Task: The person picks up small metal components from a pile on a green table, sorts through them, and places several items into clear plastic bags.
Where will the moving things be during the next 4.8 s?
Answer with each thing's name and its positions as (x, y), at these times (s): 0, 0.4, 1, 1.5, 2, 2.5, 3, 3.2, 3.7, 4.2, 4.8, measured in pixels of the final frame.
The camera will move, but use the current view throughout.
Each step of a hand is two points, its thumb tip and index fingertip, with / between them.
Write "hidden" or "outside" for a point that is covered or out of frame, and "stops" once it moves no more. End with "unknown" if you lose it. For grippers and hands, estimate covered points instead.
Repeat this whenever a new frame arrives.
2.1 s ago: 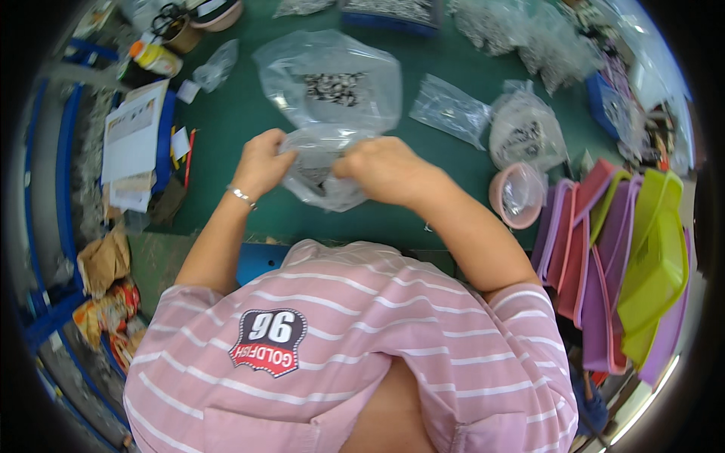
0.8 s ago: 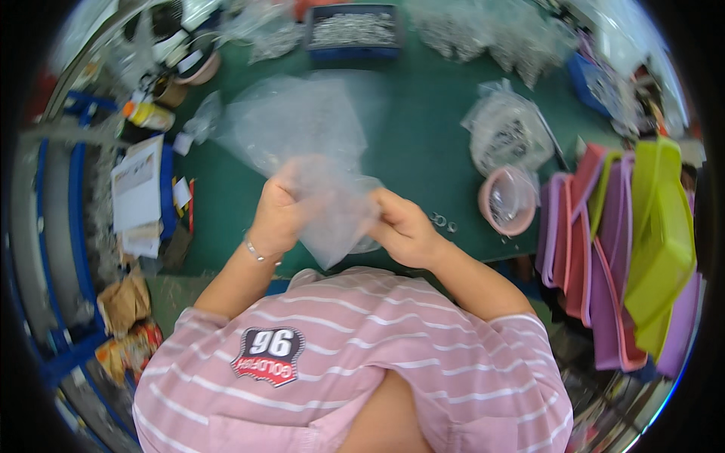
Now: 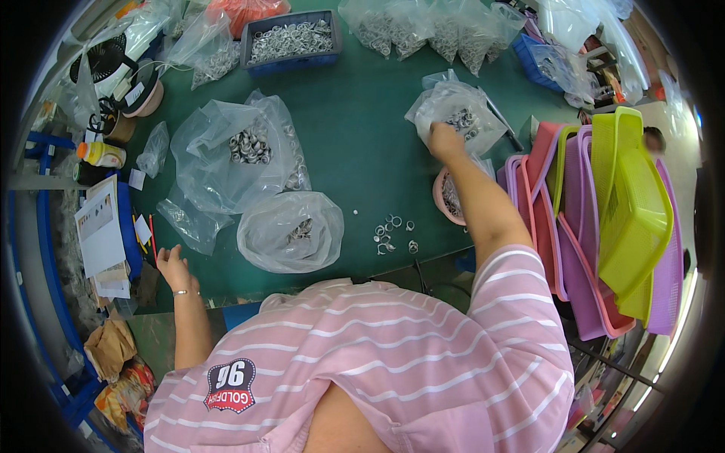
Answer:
wide-mouthed cloudy plastic bag of metal rings: (458, 118) (449, 89) (360, 164) (349, 175) (356, 173) (349, 171) (353, 171) (354, 173) (352, 172) (354, 166) (385, 163)
left hand: (177, 243)/(165, 245) (169, 212)/(149, 201) (333, 189)/(313, 162) (309, 157)/(312, 163) (310, 166)/(305, 169) (300, 163)/(298, 165) (304, 168)/(300, 169) (303, 168)/(300, 169) (303, 165)/(300, 160) (315, 144)/(312, 137) (290, 187)/(283, 166)
right hand: (435, 131)/(434, 129) (433, 70)/(437, 64) (395, 163)/(396, 161) (407, 166)/(399, 171) (354, 68)/(348, 58) (366, 27)/(366, 20) (349, 29)/(348, 13) (350, 29)/(347, 23) (350, 63)/(343, 58) (413, 138)/(422, 116) (432, 139)/(439, 123)

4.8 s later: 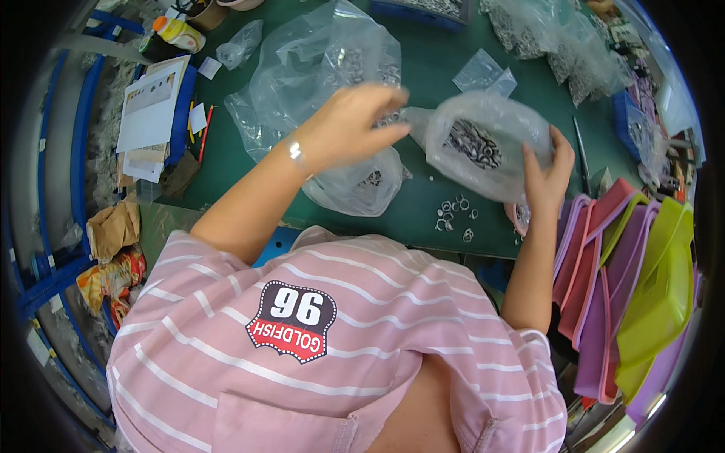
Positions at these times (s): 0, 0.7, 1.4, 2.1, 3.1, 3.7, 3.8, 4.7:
large clear plastic bag of silver rings: (323, 68) (398, 39) (511, 209) (485, 209) (495, 112) (505, 116) (511, 117) (480, 149)
wide-mouthed cloudy plastic bag of metal rings: (485, 145) (488, 175) stops
left hand: (404, 124)/(403, 101) (395, 24)/(399, 7) (506, 201)/(523, 209) (489, 179)/(518, 192) (495, 95)/(530, 112) (490, 86)/(522, 107) (489, 84)/(516, 104) (420, 75)/(412, 85)
right hand: (539, 143)/(551, 133) (353, 4)/outside (583, 84)/(586, 47) (494, 162)/(492, 152) (524, 167)/(510, 162) (525, 155)/(538, 138) (553, 168)/(549, 146) (489, 185)/(499, 173)

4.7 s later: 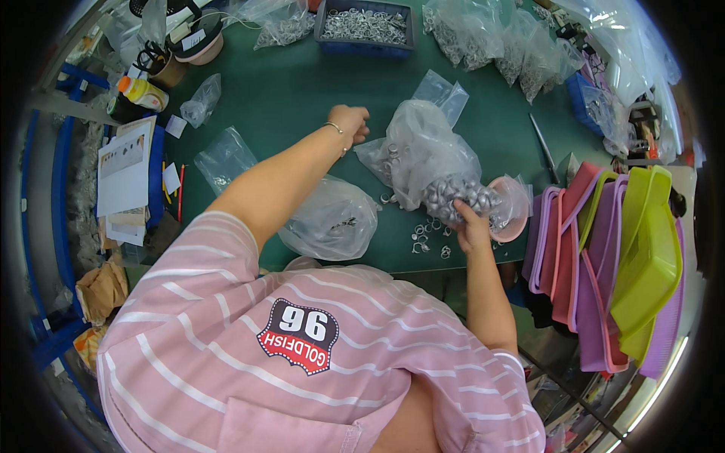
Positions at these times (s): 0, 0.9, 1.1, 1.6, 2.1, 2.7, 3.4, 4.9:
large clear plastic bag of silver rings: (442, 170) (488, 148) (460, 142) (430, 145) (423, 150) (416, 139) (451, 106) (548, 97)
left hand: (375, 110)/(370, 119) (440, 121)/(432, 129) (429, 120)/(423, 111) (414, 123)/(411, 125) (418, 117)/(412, 122) (325, 38)/(332, 57) (395, 106)/(399, 86) (486, 121)/(479, 109)
right hand: (456, 203)/(464, 188) (527, 165)/(544, 143) (504, 143)/(511, 128) (441, 172)/(472, 140) (468, 177)/(471, 175) (517, 159)/(518, 155) (489, 142)/(485, 139) (627, 172)/(623, 174)

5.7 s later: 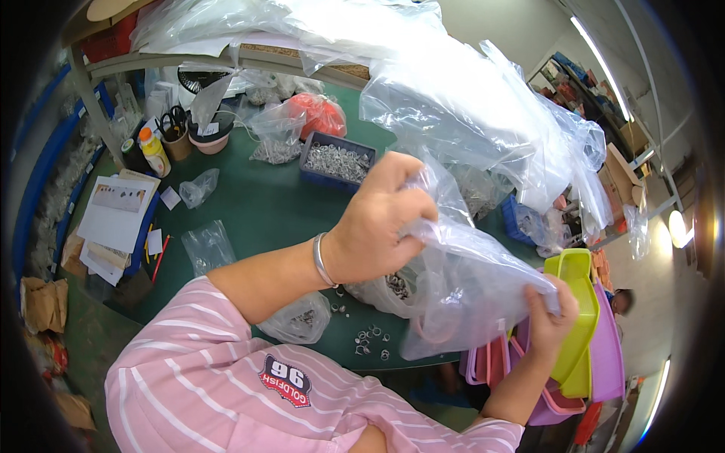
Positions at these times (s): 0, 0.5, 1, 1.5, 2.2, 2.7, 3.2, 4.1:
large clear plastic bag of silver rings: (470, 272) (594, 37) hidden hidden hidden hidden hidden hidden
wide-mouthed cloudy plastic bag of metal rings: (391, 290) (391, 290) (391, 290) (391, 290) (391, 290) (391, 290) (395, 271) (395, 271)
silver metal ring: hidden (314, 229) (314, 229) hidden hidden (320, 264) (325, 247) hidden
silver metal ring: (340, 292) (340, 292) (340, 292) (343, 296) (346, 300) (375, 283) hidden hidden
silver metal ring: (334, 309) (334, 309) (334, 309) (334, 309) (334, 309) (334, 309) (334, 309) (325, 334)
left hand: (419, 227)/(431, 207) (311, 206)/(306, 182) (289, 244)/(291, 226) (315, 266)/(320, 240) (319, 272)/(326, 248) (296, 272)/(303, 262) (300, 247)/(305, 240) (278, 285)/(278, 274)
right hand: (542, 291)/(563, 270) (581, 74)/(569, 42) (493, 185)/(491, 176) (333, 312)/(330, 295) (336, 314)/(338, 306) (368, 298)/(374, 288) (445, 289)/(455, 284) (325, 341)/(327, 333)

